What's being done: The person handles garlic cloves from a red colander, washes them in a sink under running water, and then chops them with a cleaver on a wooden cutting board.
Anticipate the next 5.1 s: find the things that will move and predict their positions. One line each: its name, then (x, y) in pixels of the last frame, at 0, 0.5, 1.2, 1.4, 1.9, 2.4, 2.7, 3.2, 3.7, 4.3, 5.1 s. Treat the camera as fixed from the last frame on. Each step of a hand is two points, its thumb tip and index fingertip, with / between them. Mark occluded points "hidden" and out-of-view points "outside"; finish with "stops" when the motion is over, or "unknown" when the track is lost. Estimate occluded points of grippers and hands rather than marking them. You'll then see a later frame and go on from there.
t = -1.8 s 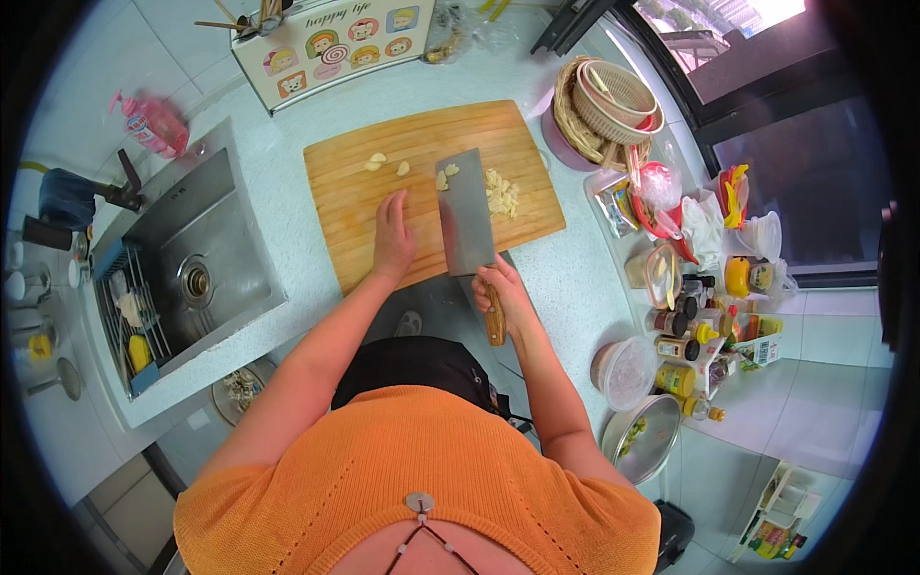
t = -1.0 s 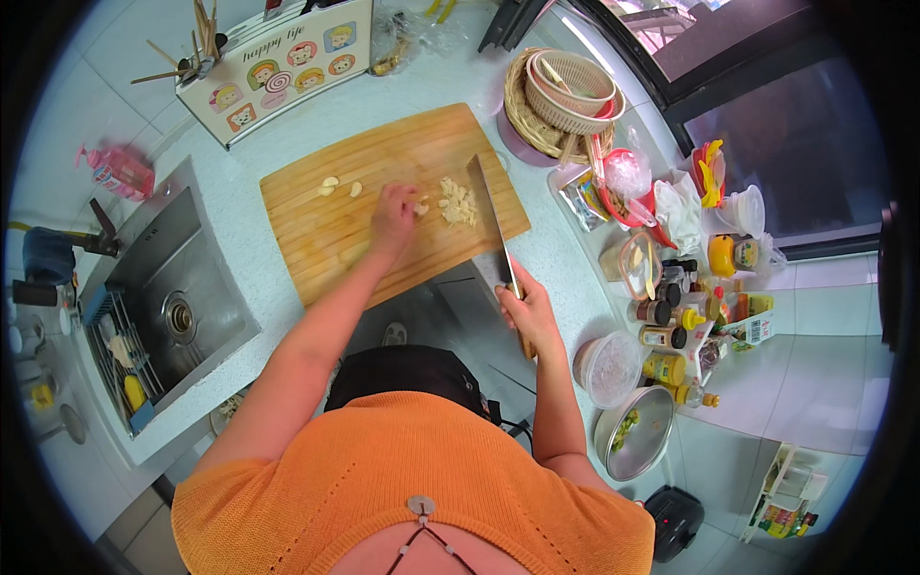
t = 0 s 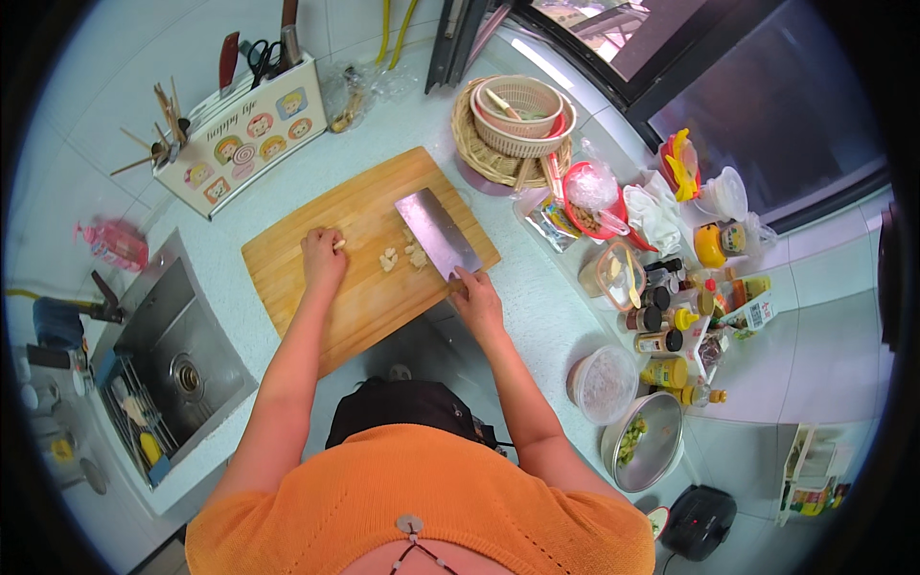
cleaver with wooden handle: (443, 244) (438, 237) (443, 239) (447, 240) (447, 240) (447, 240) (447, 240) (447, 240) (447, 240) (444, 238) (427, 265)
whole peeled garlic cloves: (336, 243) (342, 245) (328, 248) (336, 250) (412, 279) (553, 175) (575, 148) (548, 132) stops
left hand: (336, 248)/(339, 239) (342, 248)/(345, 242) (328, 250)/(331, 246) (338, 255)/(338, 248) (397, 276)/(414, 262) (495, 142)/(499, 124) (510, 129)/(512, 123) (504, 126)/(511, 123) (496, 129)/(506, 113) (348, 273)/(351, 261) (399, 274)/(401, 253)
right hand: (456, 295)/(458, 271) (440, 284)/(443, 263) (434, 277)/(438, 261) (407, 268)/(404, 257) (432, 264)/(414, 259) (572, 170)/(555, 161) (590, 145)/(576, 134) (597, 124)/(571, 126) (605, 175)/(591, 155) (423, 306)/(447, 266) (440, 329)/(454, 301)

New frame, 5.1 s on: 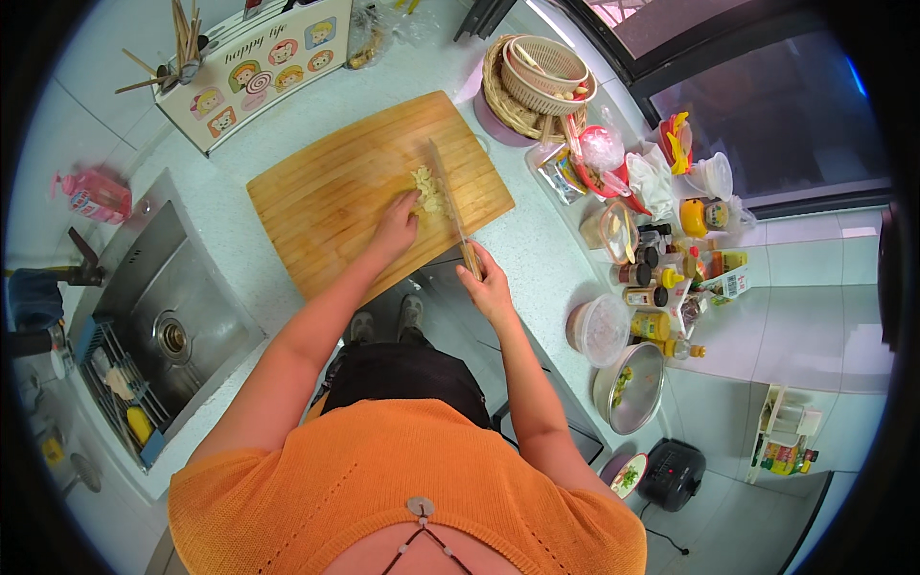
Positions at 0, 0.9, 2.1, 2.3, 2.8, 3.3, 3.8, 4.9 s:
cleaver with wooden handle: (451, 206) (478, 192) (487, 192) (483, 188) (468, 188) (451, 185) (445, 180) (443, 184)
left hand: (414, 214)/(417, 193) (418, 231)/(405, 191) (456, 213)/(456, 199) (445, 209)/(444, 197) (434, 220)/(433, 189) (434, 212)/(434, 196) stops
right hand: (459, 269)/(471, 243) (486, 253)/(494, 229) (489, 224)/(491, 220) (491, 227)/(492, 218) (486, 227)/(492, 214) (477, 220)/(483, 213) (465, 220)/(472, 209) (471, 218)/(475, 205)

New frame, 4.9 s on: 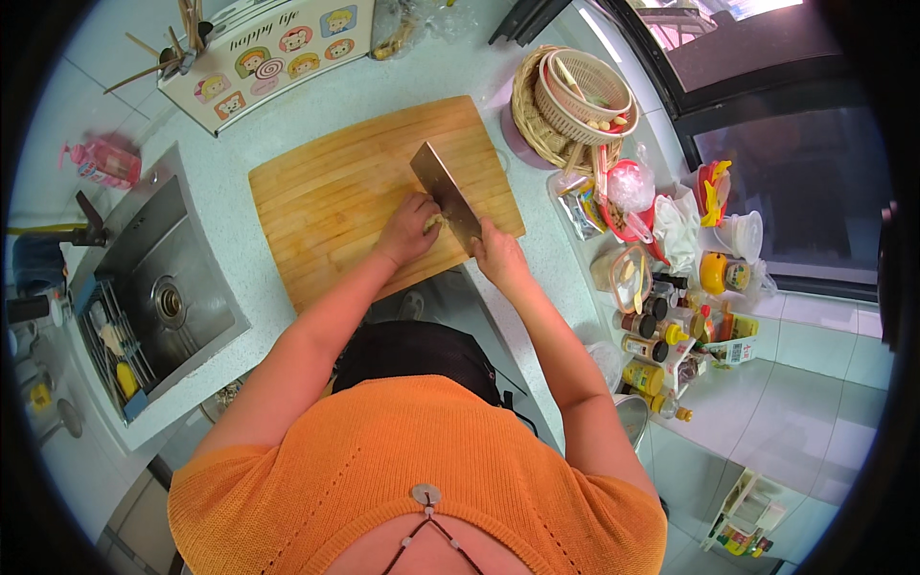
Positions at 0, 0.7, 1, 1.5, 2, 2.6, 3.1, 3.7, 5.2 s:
left hand: (437, 224)/(437, 211) (431, 234)/(433, 214) stops
right hand: (475, 240)/(483, 226) (467, 238)/(475, 227) (467, 244)/(475, 239) stops

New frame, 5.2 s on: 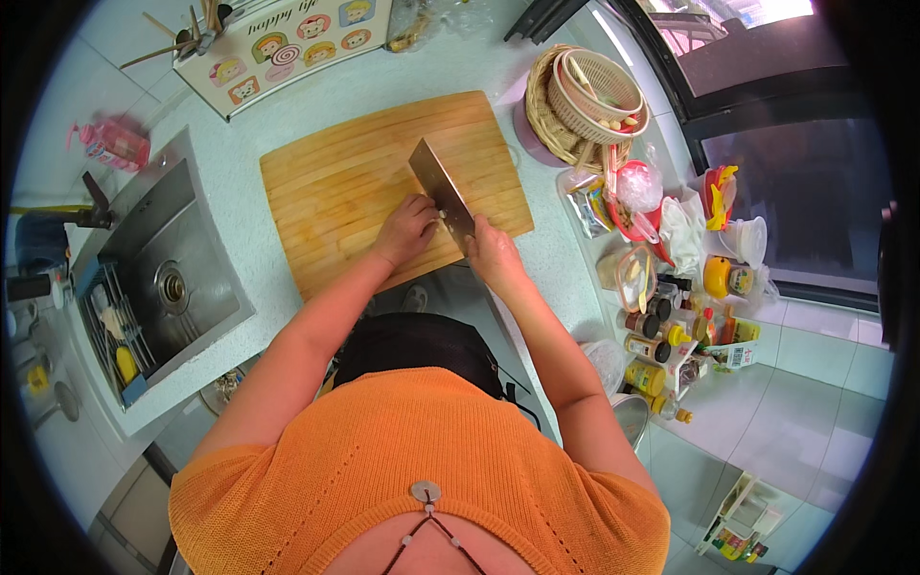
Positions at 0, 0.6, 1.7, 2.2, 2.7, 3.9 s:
pile of chopped garlic: (440, 216) (432, 217) (433, 213) (446, 198) stops

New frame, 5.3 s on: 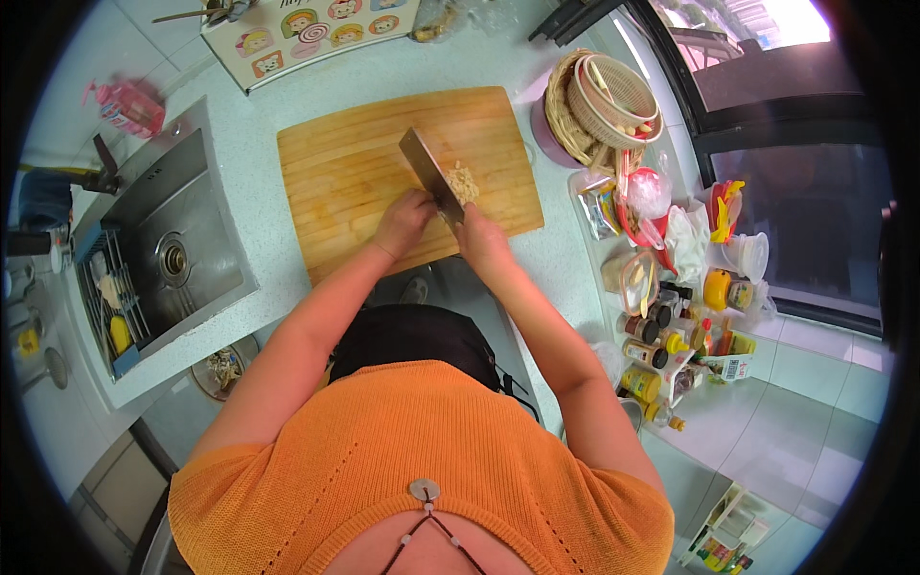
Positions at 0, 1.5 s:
pile of chopped garlic: (460, 184) (445, 197)

